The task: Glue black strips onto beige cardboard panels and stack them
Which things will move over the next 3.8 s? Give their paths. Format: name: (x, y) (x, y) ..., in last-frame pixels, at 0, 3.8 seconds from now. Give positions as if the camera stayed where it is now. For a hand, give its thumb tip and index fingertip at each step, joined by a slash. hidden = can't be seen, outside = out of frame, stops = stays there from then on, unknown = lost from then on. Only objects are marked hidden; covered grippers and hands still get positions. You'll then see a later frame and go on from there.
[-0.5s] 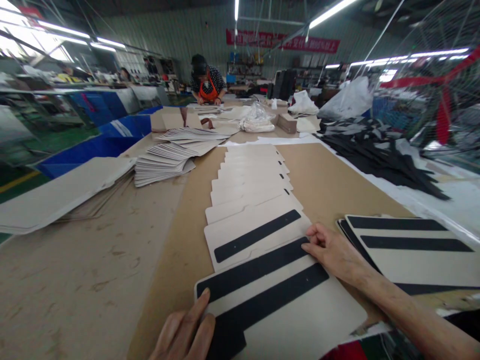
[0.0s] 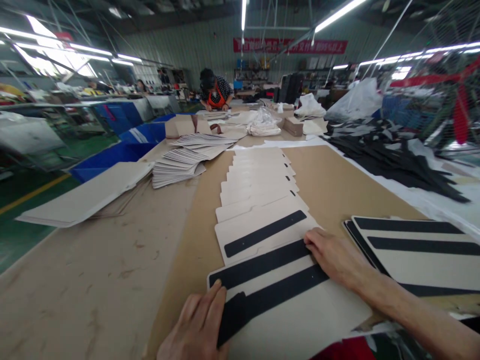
beige cardboard panel with black back: (289, 300) (405, 256)
bunch of black strips: (231, 318) outside
left hand: (210, 330)/(223, 292) (250, 354)/(240, 354)

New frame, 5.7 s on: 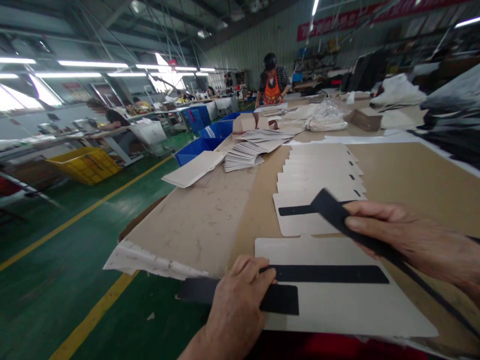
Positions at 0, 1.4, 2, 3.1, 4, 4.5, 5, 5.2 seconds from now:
beige cardboard panel with black back: (334, 285) (327, 277) (324, 276) (326, 277) (336, 277) outside outside outside
beige cardboard panel with black back: (307, 217) (307, 217) (307, 217) (307, 217) (307, 217) (307, 217) (307, 217) (324, 213)
bunch of black strips: (236, 295) (236, 286) (256, 284) (241, 279) (264, 267) (259, 252) (255, 239) (277, 224)
black strip: (383, 250) (317, 249) (304, 250) (300, 247) (299, 242) (366, 228) outside outside
left hand: (257, 293)/(276, 274) (262, 286)/(270, 269) (251, 279)/(268, 263) (276, 268)/(279, 246) (261, 267)/(268, 254) unknown
right hand: (348, 219)/(335, 216) (287, 246)/(282, 242) (361, 245)/(364, 243) (355, 257)/(313, 237) (372, 254)/(367, 235) outside outside (392, 229)/(384, 213)

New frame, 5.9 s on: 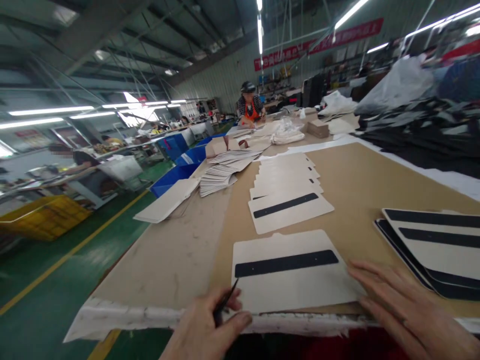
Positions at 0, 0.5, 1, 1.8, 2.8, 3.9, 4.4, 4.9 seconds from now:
bunch of black strips: (223, 305) (268, 297) (276, 296) (210, 298) (212, 302) (211, 297) (222, 289) (222, 290)
black strip: hidden hidden (287, 277) (297, 237) (279, 246) stops
left hand: (247, 313)/(243, 295) (303, 315)/(298, 303) (293, 289)/(296, 296) (239, 286)/(249, 273) (244, 288)/(249, 276) (240, 284)/(248, 268) stops
right hand: (363, 307)/(346, 282) (288, 285)/(274, 266) (298, 263)/(297, 274) (275, 231)/(277, 232) (252, 247)/(252, 250) (320, 235)/(324, 235) stops

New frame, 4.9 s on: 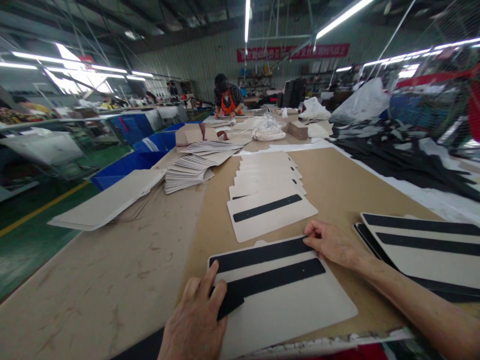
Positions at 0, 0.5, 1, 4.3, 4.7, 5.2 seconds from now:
beige cardboard panel with black back: (279, 290) (279, 291) (269, 294) (468, 250) (404, 242) (404, 242)
beige cardboard panel: (271, 213) (271, 213) (271, 213) (271, 213) (271, 214) (281, 282)
bunch of black strips: (187, 327) (173, 334) (179, 327) (222, 247) (194, 275) (195, 291)
left hand: (214, 312)/(224, 288) (214, 313)/(225, 289) (218, 302)/(228, 267) (228, 244)/(225, 232) (236, 239)/(234, 226) (217, 303)/(219, 294)
right hand: (306, 240)/(310, 239) (305, 239)/(308, 240) (294, 260)/(262, 249) (374, 211)/(366, 212) (306, 208)/(301, 205) (343, 305)/(325, 273)

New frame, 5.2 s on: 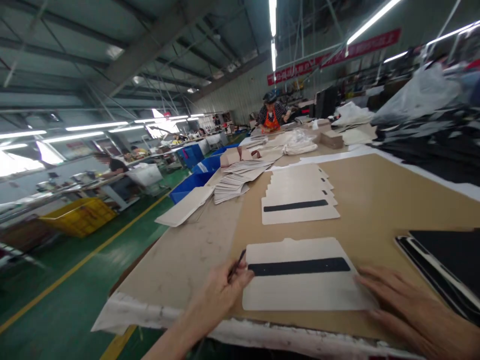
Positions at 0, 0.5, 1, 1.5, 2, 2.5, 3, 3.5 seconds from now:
beige cardboard panel: (301, 275) (291, 279) (291, 279) (300, 280) (295, 279) (296, 279) (298, 275) (299, 275)
bunch of black strips: (236, 266) (298, 304) (313, 292) (311, 242) (294, 251) (291, 252) stops
left hand: (250, 275)/(253, 274) (308, 269)/(319, 288) (327, 288)/(327, 310) (258, 274)/(262, 272) (258, 277)/(259, 272) (262, 277)/(258, 260) stops
right hand: (372, 313)/(352, 280) (305, 258)/(302, 270) (310, 259)/(306, 265) (284, 237)/(287, 238) (267, 249)/(267, 249) (266, 251)/(267, 250) (326, 245)/(325, 241) (328, 242)/(331, 240)

